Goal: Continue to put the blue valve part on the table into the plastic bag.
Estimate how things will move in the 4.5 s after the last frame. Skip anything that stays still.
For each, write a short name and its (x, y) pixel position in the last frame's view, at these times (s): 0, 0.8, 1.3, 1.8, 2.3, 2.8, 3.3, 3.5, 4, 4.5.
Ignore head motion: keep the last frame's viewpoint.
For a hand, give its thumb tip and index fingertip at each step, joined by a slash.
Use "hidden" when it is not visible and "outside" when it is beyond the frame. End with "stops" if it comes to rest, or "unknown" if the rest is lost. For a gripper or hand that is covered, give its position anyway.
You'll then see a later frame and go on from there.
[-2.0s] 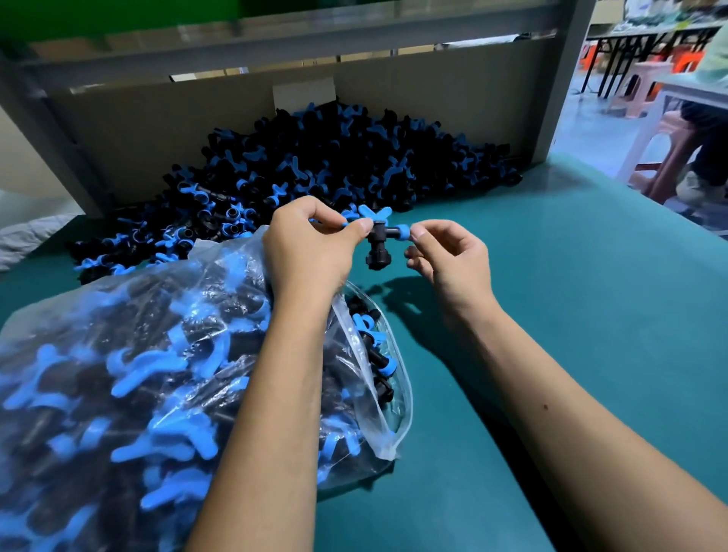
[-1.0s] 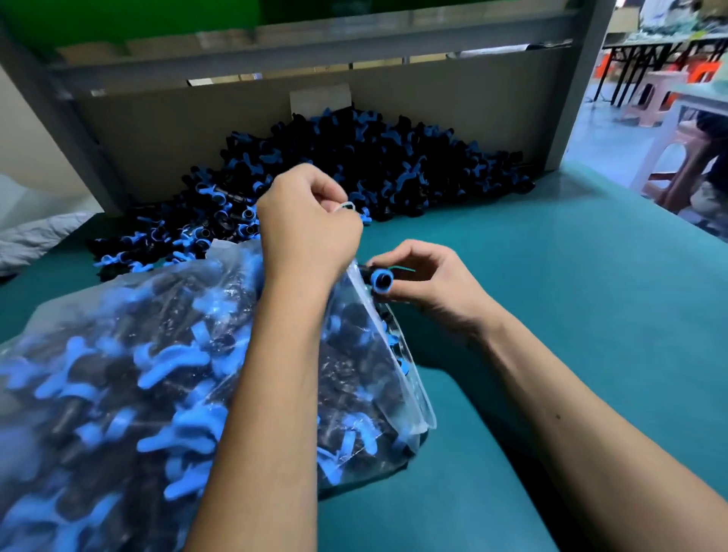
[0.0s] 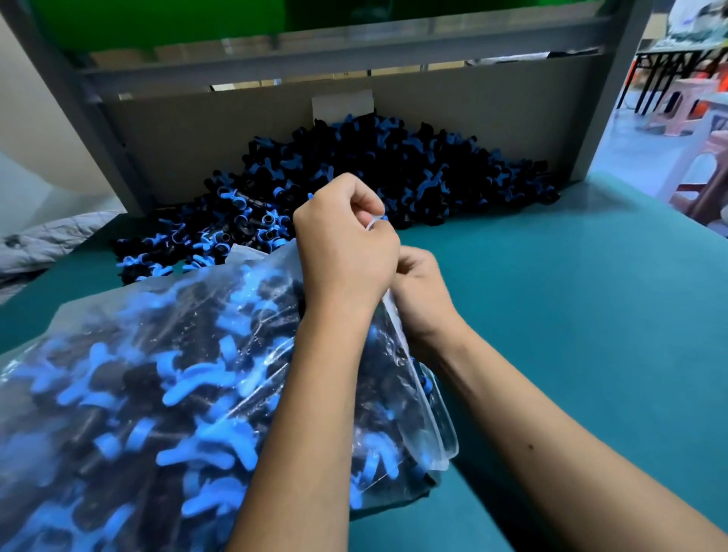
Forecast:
black and blue valve: hidden hidden (421, 275) (418, 267) (436, 257) (444, 255) (419, 240) (444, 241) hidden hidden
left hand: (363, 229)/(377, 217) (358, 260)/(376, 251) (390, 263)/(393, 237) (423, 263)/(397, 250) (427, 252)/(402, 249) (431, 250)/(415, 261) (404, 203)/(393, 235) (395, 205)/(380, 206) (419, 193)/(410, 187) (414, 219)/(421, 213)
right hand: (362, 287)/(357, 288) (371, 253)/(371, 239) (429, 255)/(420, 269) (438, 274)/(434, 254) (460, 236)/(450, 265) (465, 232)/(456, 260) (431, 249)/(419, 260) (461, 250)/(430, 257) (362, 300)/(359, 289) (358, 288)/(347, 293)

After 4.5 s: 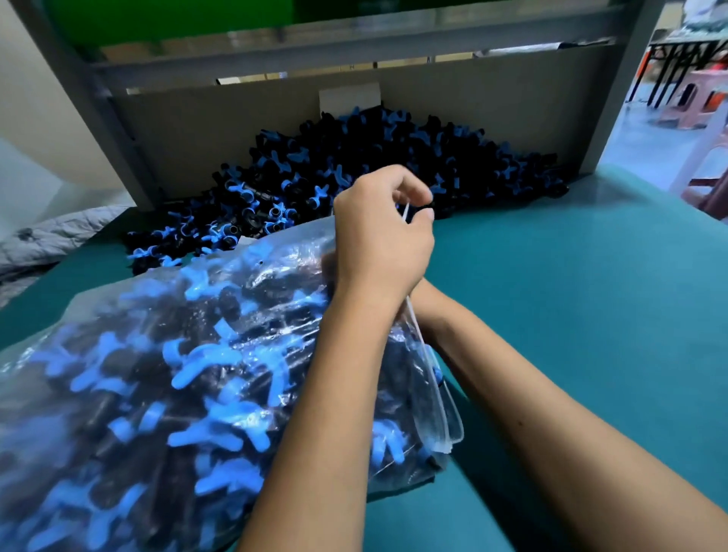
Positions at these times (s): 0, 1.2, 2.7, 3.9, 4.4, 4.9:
black and blue valve: hidden (430, 247) (442, 239) (441, 220) (410, 287) hidden
left hand: (421, 210)/(428, 204) (378, 246)/(394, 245) (420, 245)/(406, 247) (407, 199)/(413, 247) (378, 138)/(399, 179) (445, 159)/(438, 196)
right hand: (364, 279)/(354, 284) (419, 249)/(423, 243) (481, 215)/(460, 236) (450, 237)/(437, 240) (415, 297)/(410, 273) (361, 293)/(351, 293)

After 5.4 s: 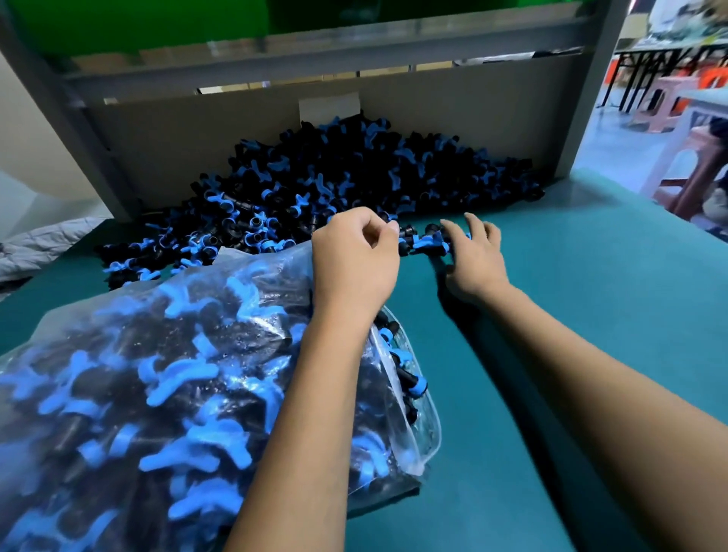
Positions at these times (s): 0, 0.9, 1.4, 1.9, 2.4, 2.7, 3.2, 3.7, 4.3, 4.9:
black and blue valve: (449, 251) (423, 266) (410, 251) (407, 252) (404, 237) (420, 233) (379, 276) hidden hidden hidden
left hand: (386, 219)/(388, 247) (417, 253)/(410, 256) (398, 239)/(394, 240) (397, 243)/(393, 240) (385, 220)/(382, 237) (370, 201)/(380, 226) (365, 172)/(373, 183) (441, 195)/(440, 193) (385, 213)/(399, 220) (379, 237)/(394, 245)
right hand: (449, 267)/(446, 228) (433, 230)/(418, 256) (425, 253)/(422, 247) (420, 251)/(419, 248) (385, 265)/(414, 247) (429, 246)/(408, 256) (381, 289)/(385, 268) unknown

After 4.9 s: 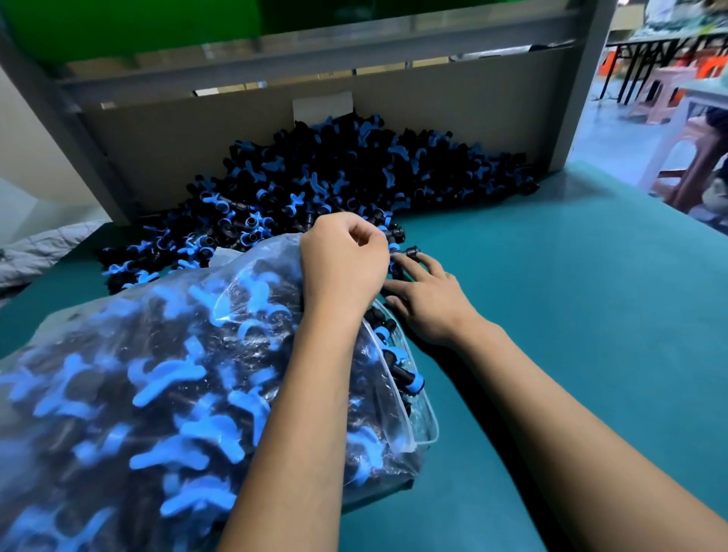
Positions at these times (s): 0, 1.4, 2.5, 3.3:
black and blue valve: (403, 263) (399, 239) (397, 220) (384, 252)
left hand: (371, 233)/(385, 241) (389, 233)/(365, 224) (384, 220)/(372, 226) (310, 267)/(291, 217)
right hand: (386, 299)/(380, 277) (417, 244)/(409, 249) (400, 246)/(424, 229) (404, 274)/(399, 257)

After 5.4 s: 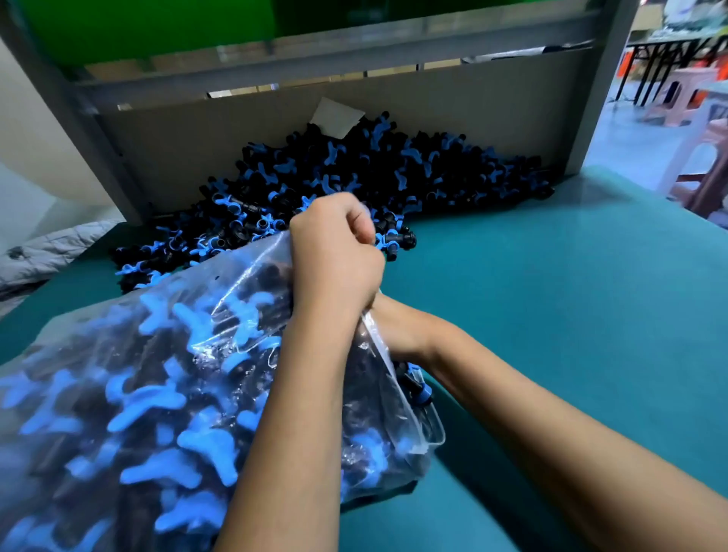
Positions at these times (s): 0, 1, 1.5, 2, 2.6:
black and blue valve: hidden (405, 269) (427, 249) (417, 252) (412, 255)
left hand: (347, 252)/(370, 239) (357, 222)/(347, 236) (407, 252)/(399, 240) (414, 248)/(396, 245) (414, 264)/(402, 253)
right hand: (335, 329)/(321, 343) (422, 278)/(424, 285) (453, 242)/(441, 241) (436, 254)/(432, 240) (428, 257)/(425, 244)

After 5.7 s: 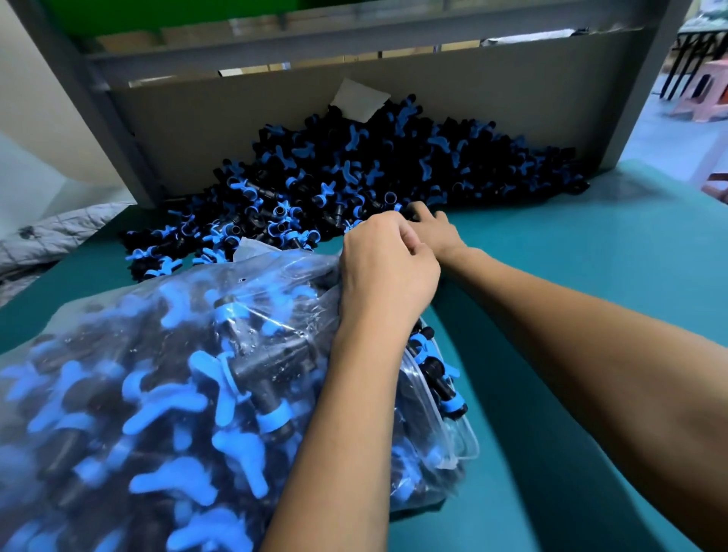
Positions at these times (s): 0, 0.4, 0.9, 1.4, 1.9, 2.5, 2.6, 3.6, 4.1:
clear plastic bag of valves: (218, 404) (222, 405) (222, 400) (222, 400) (222, 400) (222, 400) (222, 400) (208, 419) (187, 431)
black and blue valve: hidden (448, 257) (466, 267) (466, 247) (465, 247) (466, 242) (472, 238) (414, 293) hidden
left hand: (409, 243)/(417, 251) (408, 252)/(422, 251) (457, 281)/(459, 242) (441, 257)/(441, 242) (447, 236)/(432, 252) (449, 240)/(436, 254) (442, 232)/(430, 252) (412, 189)/(407, 142) (482, 173)/(494, 134)
right hand: (411, 240)/(399, 222) (452, 261)/(477, 254) (473, 244)/(452, 265) (498, 256)/(490, 243) (486, 245)/(473, 246) (495, 229)/(485, 243) (510, 223)/(503, 239) (418, 300)/(408, 276) unknown

